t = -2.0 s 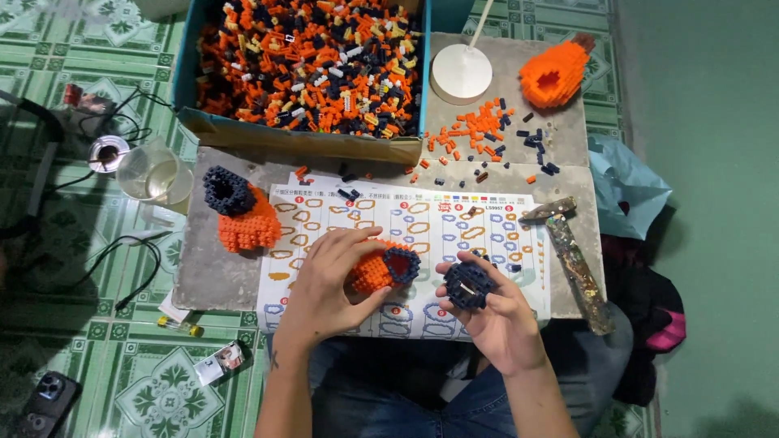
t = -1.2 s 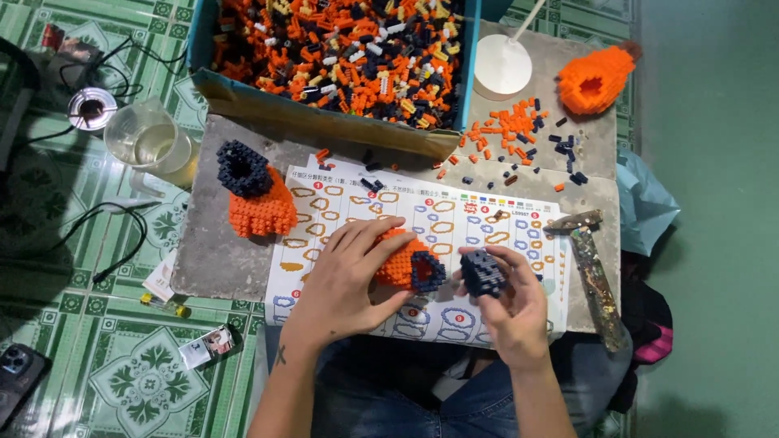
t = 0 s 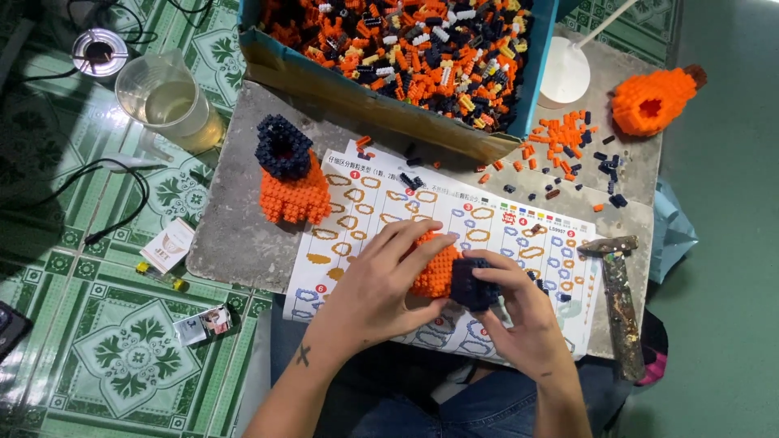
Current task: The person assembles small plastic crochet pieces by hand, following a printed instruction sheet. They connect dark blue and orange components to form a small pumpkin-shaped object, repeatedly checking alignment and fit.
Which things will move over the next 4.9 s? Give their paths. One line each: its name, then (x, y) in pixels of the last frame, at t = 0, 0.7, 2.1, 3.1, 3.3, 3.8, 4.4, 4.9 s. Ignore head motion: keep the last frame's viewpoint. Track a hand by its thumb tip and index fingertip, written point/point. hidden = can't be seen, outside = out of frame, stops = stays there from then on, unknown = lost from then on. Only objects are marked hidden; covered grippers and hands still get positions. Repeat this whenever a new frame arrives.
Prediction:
orange brick foot with navy top: (436, 266) (464, 294) (433, 281) (455, 328) (460, 335) (456, 352) (458, 360) (469, 370)
navy brick tube: (475, 282) (505, 318) (490, 298) (480, 343) (482, 350) (482, 380) (482, 386) (501, 401)
left hand: (440, 303)/(452, 236) (481, 349)/(438, 249) (449, 333)/(428, 236) (494, 386)/(463, 289) (489, 394)/(462, 295) (492, 429)/(464, 311) (494, 437)/(472, 329) (515, 437)/(492, 340)
right hand: (471, 317)/(476, 273) (485, 350)/(522, 317) (475, 332)/(501, 294) (458, 372)/(502, 335) (459, 377)/(505, 347) (464, 402)/(512, 384) (465, 403)/(511, 394) (469, 406)/(523, 398)

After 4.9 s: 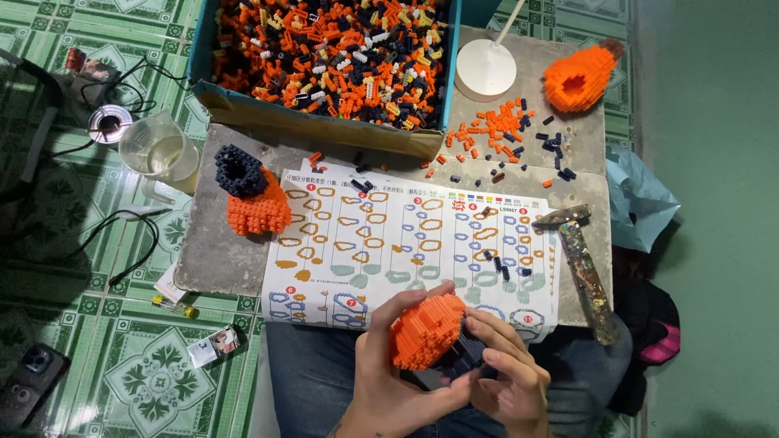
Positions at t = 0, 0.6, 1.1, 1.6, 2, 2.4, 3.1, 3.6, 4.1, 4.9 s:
orange brick foot with navy top: (427, 333) (416, 356) (415, 373) (409, 349) (429, 324) (439, 363) (438, 387) (434, 381) (427, 387) (356, 273)
navy brick tube: (460, 356) (459, 377) (455, 399) (437, 381) (426, 342) (463, 337) (468, 365) (461, 358) (456, 360) (355, 240)
left hand: (466, 382)/(422, 291) (446, 400)/(397, 327) (436, 422)/(398, 351) (422, 409)/(387, 319) (385, 316)/(419, 282) (453, 437)/(444, 301) (434, 403)/(457, 342) (420, 396)/(451, 331) (406, 399)/(449, 335) (382, 285)/(353, 236)
right hand: (447, 375)/(488, 355) (480, 424)/(471, 336) (446, 424)/(459, 344) (431, 435)/(453, 323) (417, 377)/(436, 323) (430, 405)/(473, 311) (433, 411)/(462, 343) (445, 434)/(454, 336) (462, 380)/(461, 339) (444, 359)/(438, 320)

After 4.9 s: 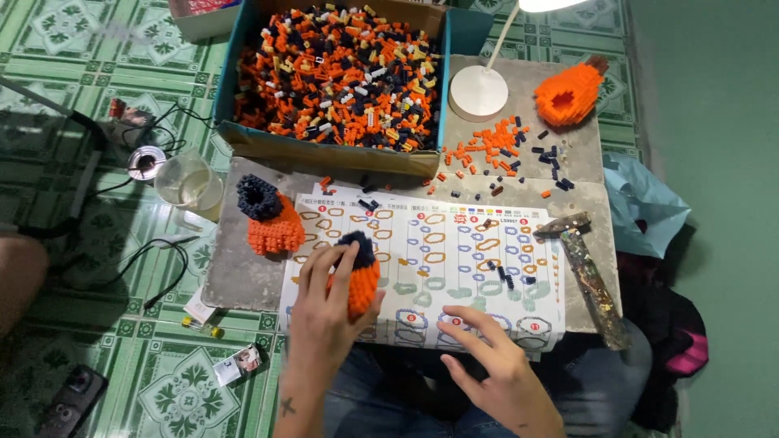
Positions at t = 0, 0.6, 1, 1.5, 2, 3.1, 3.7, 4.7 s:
orange brick foot with navy top: (358, 280) (364, 279) (348, 267) (291, 235) stops
navy brick tube: (355, 249) (365, 250) (351, 238) (280, 207) stops
orange brick foot with navy top: (273, 224) (273, 224) (256, 229) (279, 302) (410, 292) (391, 292) (399, 296) (398, 301)
thin navy brick ring: (254, 193) (254, 193) (237, 210) (257, 288) (420, 269) (440, 288) (457, 291) (471, 303)
left hand: (385, 292)/(355, 246) (282, 218)/(239, 175) (266, 225)/(246, 187) (300, 304)/(290, 251) (410, 301)/(442, 240) (406, 314)/(406, 256) (407, 322)/(415, 277) (412, 324)/(414, 276)
right hand: (448, 364)/(439, 324) (355, 335)/(379, 257) (348, 305)/(353, 243) (347, 270)/(328, 207) (430, 303)/(425, 272) (449, 319)/(459, 269) (466, 326)/(470, 271) (472, 337)/(488, 285)

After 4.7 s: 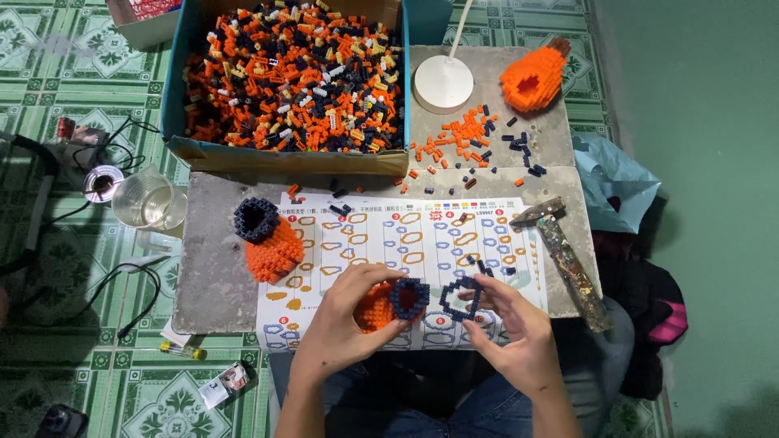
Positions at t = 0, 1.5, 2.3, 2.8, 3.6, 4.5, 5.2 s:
thin navy brick ring: (460, 299) (460, 308) (451, 317) (423, 316) (415, 292) stops
left hand: (403, 325)/(401, 276) (406, 323)/(402, 273) (430, 355)/(422, 328) (404, 333)/(403, 315) (417, 329)/(415, 263) (406, 326)/(403, 285) (402, 319)/(404, 287)
right hand: (465, 331)/(477, 278) (456, 340)/(480, 290) (450, 348)/(472, 303) (441, 342)/(451, 301) (438, 315)/(440, 286) (441, 310)/(438, 290) (443, 309)/(438, 289)

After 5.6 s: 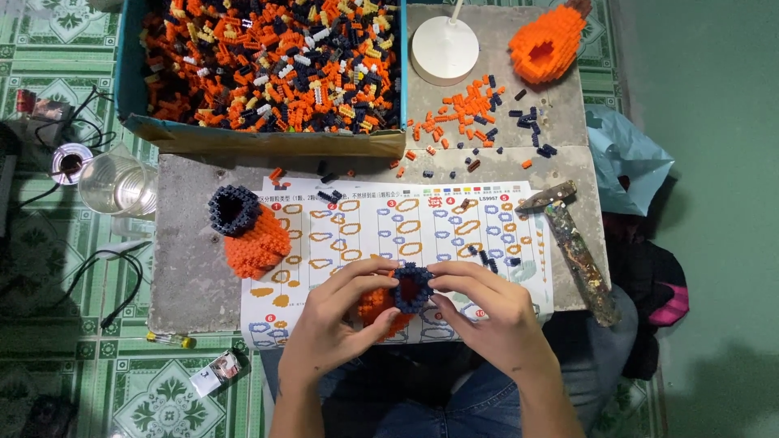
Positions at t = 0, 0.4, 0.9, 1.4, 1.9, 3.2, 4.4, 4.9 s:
orange brick foot with navy top: (389, 302) (390, 305) (390, 306) (391, 307) (415, 314) (469, 385) (471, 384) (466, 392)
thin navy brick ring: (411, 287) (412, 288) (411, 288) (413, 287) (423, 286) (476, 340) (473, 352) (484, 380)
left hand: (395, 316)/(396, 285) (395, 315)/(397, 285) (399, 321)/(396, 289) (394, 317)/(396, 287) (417, 317)/(406, 294) (472, 401)/(472, 335) (472, 396)/(466, 346) (488, 401)/(479, 348)
right hand: (439, 307)/(433, 285) (438, 305)/(434, 287) (435, 304)/(432, 287) (435, 304)/(433, 285) (428, 320)/(437, 271) (470, 375)/(475, 325) (488, 376)/(462, 325) (489, 402)/(475, 351)

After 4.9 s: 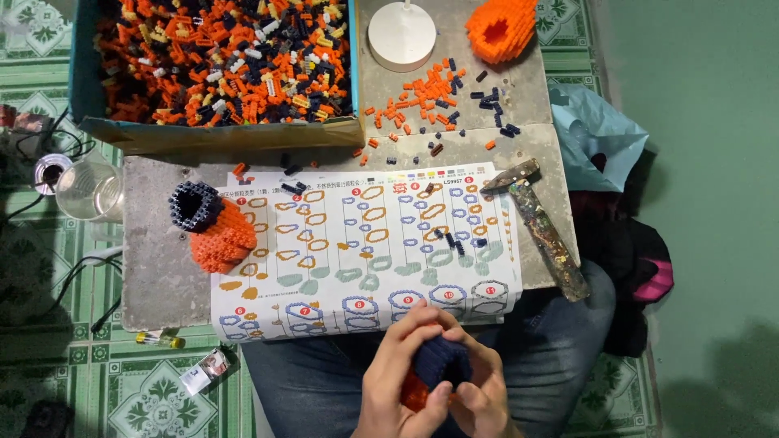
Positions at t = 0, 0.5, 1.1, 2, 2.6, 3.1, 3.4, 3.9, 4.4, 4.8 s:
orange brick foot with navy top: (428, 378) (443, 381) (452, 386) (427, 376) (427, 377) (419, 367) (422, 358) (429, 352) (416, 353) (411, 355)
thin navy brick ring: (448, 366) (464, 394) (469, 413) (413, 407) (405, 404) (386, 346) (396, 345) (404, 354) (405, 346) (400, 337)
left hand: (448, 386)/(441, 334) (464, 405)/(457, 350) (478, 403)/(467, 368) (408, 417)/(429, 373) (423, 416)/(425, 361) (368, 347)/(416, 310) (394, 356)/(416, 302) (415, 365)/(422, 314) (403, 354)/(418, 307) (394, 344)/(412, 304)
right hand: (454, 387)/(441, 337) (490, 382)/(463, 365) (471, 413)/(455, 365) (415, 424)/(422, 353) (406, 427)/(427, 342) (432, 397)/(431, 322) (424, 380)/(418, 312) (426, 380)/(436, 304) (415, 368)/(420, 297) (408, 380)/(412, 310)

